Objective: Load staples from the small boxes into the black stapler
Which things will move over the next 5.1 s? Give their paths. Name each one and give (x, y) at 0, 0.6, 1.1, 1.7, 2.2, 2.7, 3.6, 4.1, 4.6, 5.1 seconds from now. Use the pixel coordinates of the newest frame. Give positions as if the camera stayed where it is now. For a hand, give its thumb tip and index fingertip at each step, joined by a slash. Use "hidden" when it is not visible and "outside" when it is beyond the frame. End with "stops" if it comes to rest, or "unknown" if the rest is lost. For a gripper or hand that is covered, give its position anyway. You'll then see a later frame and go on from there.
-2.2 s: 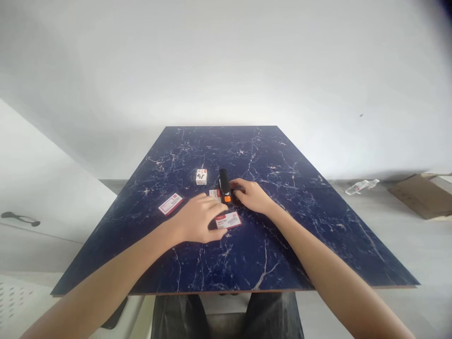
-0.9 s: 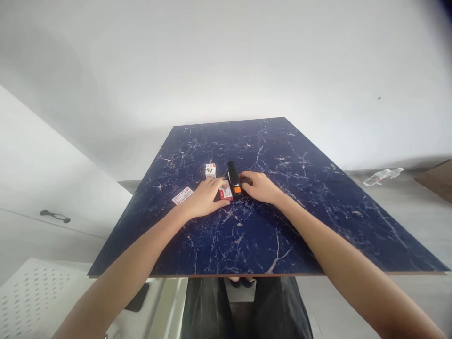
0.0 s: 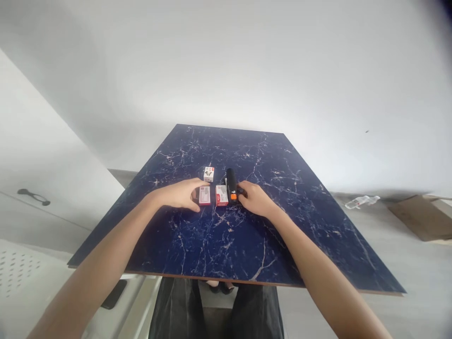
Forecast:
black stapler: (231, 185) (231, 185) (232, 184) (232, 185) (232, 185) (232, 185) (306, 171) stops
red and white staple box: (205, 195) (213, 184) (226, 194) (225, 191) (224, 192) (224, 192) (298, 176) stops
small white printed box: (209, 173) (209, 173) (209, 173) (209, 173) (214, 175) (222, 179) (293, 167) (289, 168) stops
left hand: (203, 207)/(212, 185) (211, 197)/(213, 169) (224, 207)/(221, 172) (224, 205)/(221, 173) (205, 182)/(214, 174) (212, 198)/(219, 174) (292, 188)/(285, 161) (257, 152)/(259, 163) unknown
right hand: (242, 195)/(236, 194) (243, 195)/(237, 194) (242, 194)/(238, 194) (242, 193)/(238, 194) (242, 194)/(238, 195) (243, 195)/(238, 195) (317, 169)/(308, 172) (271, 172)/(267, 175) (231, 176)/(227, 170) (211, 205)/(206, 194)

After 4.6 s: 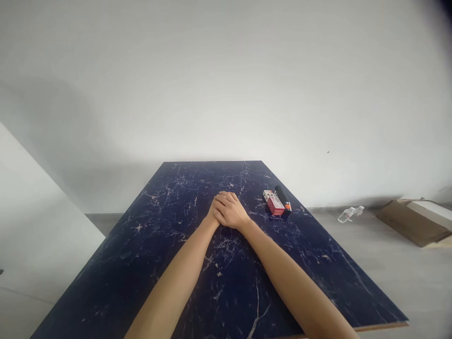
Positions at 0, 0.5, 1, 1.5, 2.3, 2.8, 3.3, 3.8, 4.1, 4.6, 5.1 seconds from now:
black stapler: (283, 200) (283, 200) (283, 200) (283, 200) (282, 196) (217, 200) (172, 208) (178, 207) stops
red and white staple box: (276, 202) (276, 202) (276, 202) (276, 202) (273, 202) (208, 210) (158, 212) (158, 210) (155, 209) hidden hidden
small white printed box: (268, 196) (268, 196) (268, 196) (268, 196) (269, 195) (207, 199) (167, 201) stops
right hand: (216, 210)/(212, 205) (196, 247)/(192, 234) (191, 246)/(188, 240) (213, 212)/(207, 207) (280, 199)/(286, 194) (215, 206)/(218, 199) (184, 187)/(179, 194) (195, 194)/(188, 190) (196, 198)/(188, 198) (194, 194)/(193, 192) (191, 199)/(191, 197)

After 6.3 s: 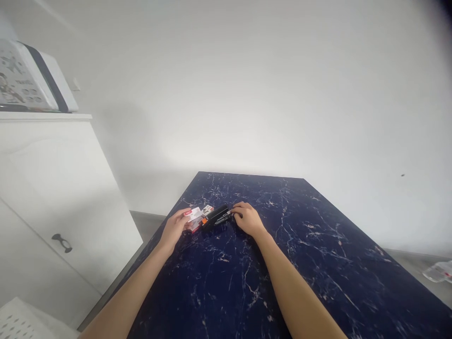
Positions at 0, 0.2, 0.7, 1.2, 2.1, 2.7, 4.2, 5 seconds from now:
red and white staple box: (193, 215) (193, 214) (198, 216) (193, 213) (200, 208) (224, 234) (230, 250) (233, 241)
silver strip of staples: hidden hidden hidden hidden (245, 204) (252, 235) hidden hidden
left hand: (191, 215)/(191, 210) (192, 215)/(191, 210) (197, 218)/(196, 211) (189, 214)/(190, 208) (195, 214)/(195, 205) (217, 237)/(221, 227) (227, 251)/(227, 245) (228, 250)/(229, 234)
right hand: (237, 213)/(229, 214) (233, 215)/(226, 209) (240, 209)/(232, 208) (240, 214)/(229, 212) (248, 206)/(245, 202) (252, 236)/(252, 232) (246, 248)/(246, 241) (250, 237)/(244, 234)

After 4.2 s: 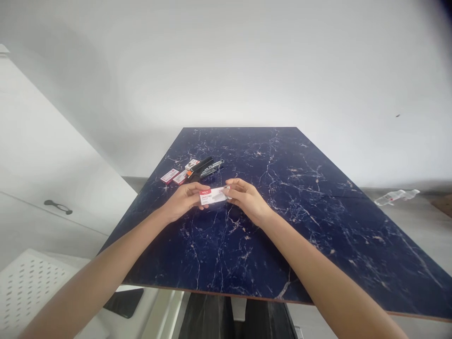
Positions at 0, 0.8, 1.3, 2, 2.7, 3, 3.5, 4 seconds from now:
red and white staple box: (213, 196) (213, 188) (210, 185) (206, 190) (163, 207) stops
left hand: (208, 195)/(209, 191) (208, 194)/(211, 182) (208, 195)/(209, 182) (210, 198)/(210, 185) (176, 176)/(179, 171) (178, 179)/(179, 173) (191, 183)/(189, 171) (191, 183)/(191, 174)
right hand: (224, 191)/(227, 186) (229, 181)/(225, 181) (221, 191)/(217, 178) (214, 205)/(215, 182) (229, 173)/(229, 164) (219, 174)/(220, 155) (215, 176)/(217, 158) (216, 179)/(213, 163)

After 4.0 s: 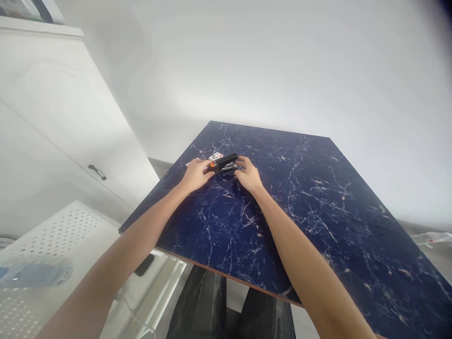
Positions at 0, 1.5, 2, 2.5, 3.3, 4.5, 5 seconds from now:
black stapler: (224, 165) (232, 164) (233, 163) (242, 185) (256, 202) (254, 201) (263, 202)
red and white staple box: (206, 183) (206, 183) (206, 183) (206, 183) (206, 183) (253, 234) (263, 238)
small white printed box: (215, 156) (215, 156) (219, 153) (233, 167) (236, 174) stops
left hand: (213, 172)/(214, 164) (209, 170)/(208, 161) (213, 150)/(216, 150) (230, 168)/(232, 170) (234, 194)/(241, 182) (226, 189)/(235, 184) (232, 190)/(240, 188)
right hand: (236, 173)/(236, 157) (238, 172)/(244, 160) (239, 174)/(247, 156) (247, 189)/(254, 166) (269, 204)/(267, 194) (252, 216)/(250, 205) (250, 216)/(258, 209)

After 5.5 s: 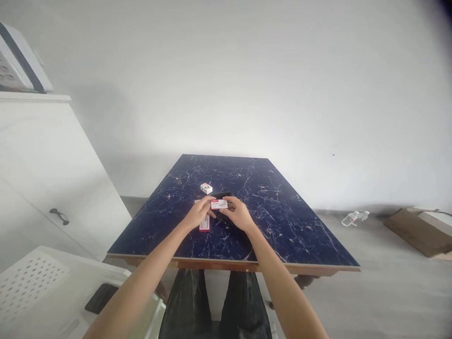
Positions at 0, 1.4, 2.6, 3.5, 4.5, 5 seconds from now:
red and white staple box: (219, 204) (213, 204) (216, 202) (218, 205) (222, 214) (220, 216)
left hand: (212, 203)/(216, 199) (210, 202)/(210, 200) (212, 205)/(212, 199) (214, 210)/(215, 202) (219, 220)/(220, 208) (205, 196)/(207, 195)
right hand: (222, 210)/(224, 200) (227, 202)/(227, 202) (226, 204)/(224, 202) (232, 198)/(232, 201) (246, 199)/(245, 197) (239, 197)/(236, 196)

